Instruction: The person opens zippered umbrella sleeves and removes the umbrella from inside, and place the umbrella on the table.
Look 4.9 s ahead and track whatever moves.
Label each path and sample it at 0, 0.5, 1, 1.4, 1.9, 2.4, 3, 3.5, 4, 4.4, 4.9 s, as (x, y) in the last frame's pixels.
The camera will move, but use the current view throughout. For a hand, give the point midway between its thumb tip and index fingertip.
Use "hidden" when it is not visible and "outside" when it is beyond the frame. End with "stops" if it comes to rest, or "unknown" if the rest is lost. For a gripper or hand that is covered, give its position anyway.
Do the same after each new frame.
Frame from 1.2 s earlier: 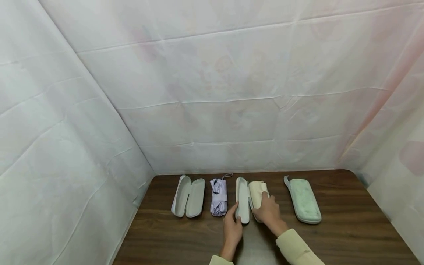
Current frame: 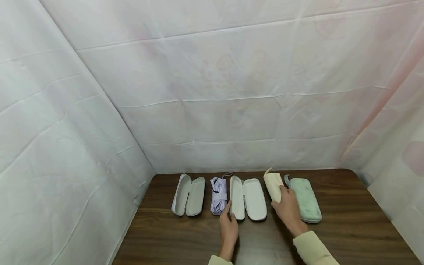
mint green zippered umbrella case: (305, 200) (305, 200) (305, 200) (305, 200) (304, 199) (303, 200) (304, 200) (305, 200) (305, 204) (305, 207) (305, 210)
left hand: (231, 209) (233, 210) (237, 210) (248, 211) (286, 223) (310, 229) (316, 231) (315, 230) (314, 230) (314, 234) (312, 241)
right hand: (278, 195) (276, 201) (276, 203) (283, 196) (301, 192) (304, 190) (304, 188) (302, 185) (300, 182) (297, 186) (298, 190)

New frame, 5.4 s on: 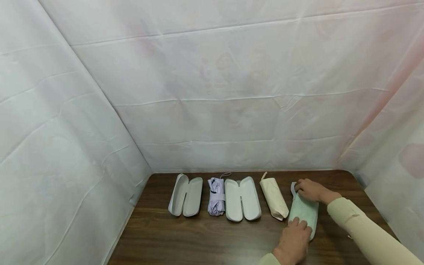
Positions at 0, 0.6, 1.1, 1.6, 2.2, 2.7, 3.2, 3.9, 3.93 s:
right hand: (297, 193) (300, 195) (308, 198) (307, 199) (309, 197) (315, 198) (325, 202) (327, 208) (327, 208)

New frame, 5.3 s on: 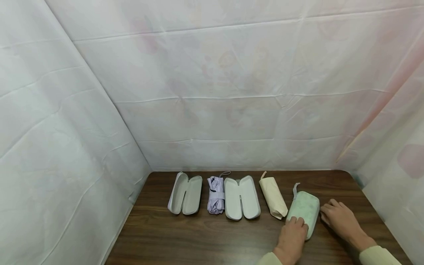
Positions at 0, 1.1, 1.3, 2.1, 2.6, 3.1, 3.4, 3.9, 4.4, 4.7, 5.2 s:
left hand: (303, 239) (307, 239) (309, 240) (308, 237) (310, 238) (310, 238) (311, 238) (309, 236) (307, 235) (309, 235) (313, 237)
right hand: (322, 213) (320, 225) (320, 226) (318, 233) (319, 239) (321, 243) (322, 245) (321, 245) (322, 245) (323, 245) (323, 249)

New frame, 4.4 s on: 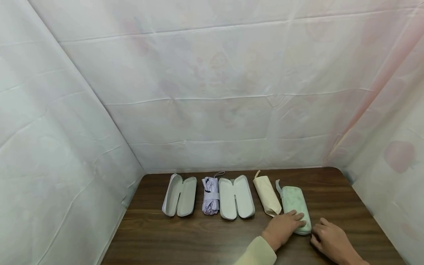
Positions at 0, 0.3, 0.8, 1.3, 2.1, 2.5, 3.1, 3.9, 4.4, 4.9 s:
mint green zippered umbrella case: (296, 210) (297, 210) (298, 210) (300, 210) (303, 213) (304, 213) (305, 214) (305, 214) (305, 216) (306, 218)
left hand: (300, 232) (303, 232) (306, 233) (310, 234) (310, 231) (311, 232) (314, 234) (317, 239) (310, 231) (305, 229)
right hand: (315, 240) (316, 241) (316, 245) (315, 245) (322, 247) (325, 248) (321, 252) (318, 251) (323, 254) (334, 251)

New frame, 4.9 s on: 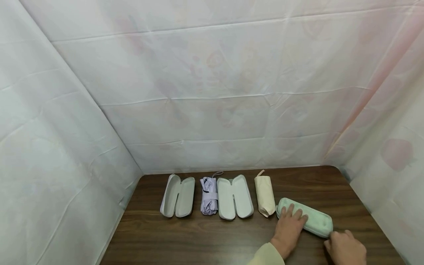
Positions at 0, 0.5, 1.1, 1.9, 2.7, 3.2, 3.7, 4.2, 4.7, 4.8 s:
right hand: (332, 250) (335, 247) (325, 245) (323, 243) (314, 243) (309, 242) (306, 240) (308, 237) (313, 224) (314, 225)

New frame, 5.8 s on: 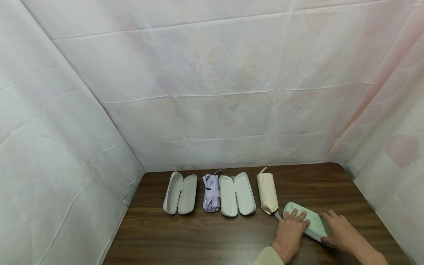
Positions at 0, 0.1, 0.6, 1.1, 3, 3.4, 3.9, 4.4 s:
left hand: (305, 231) (306, 231) (310, 223) (309, 221) (322, 242) (325, 242) (327, 238) (321, 236)

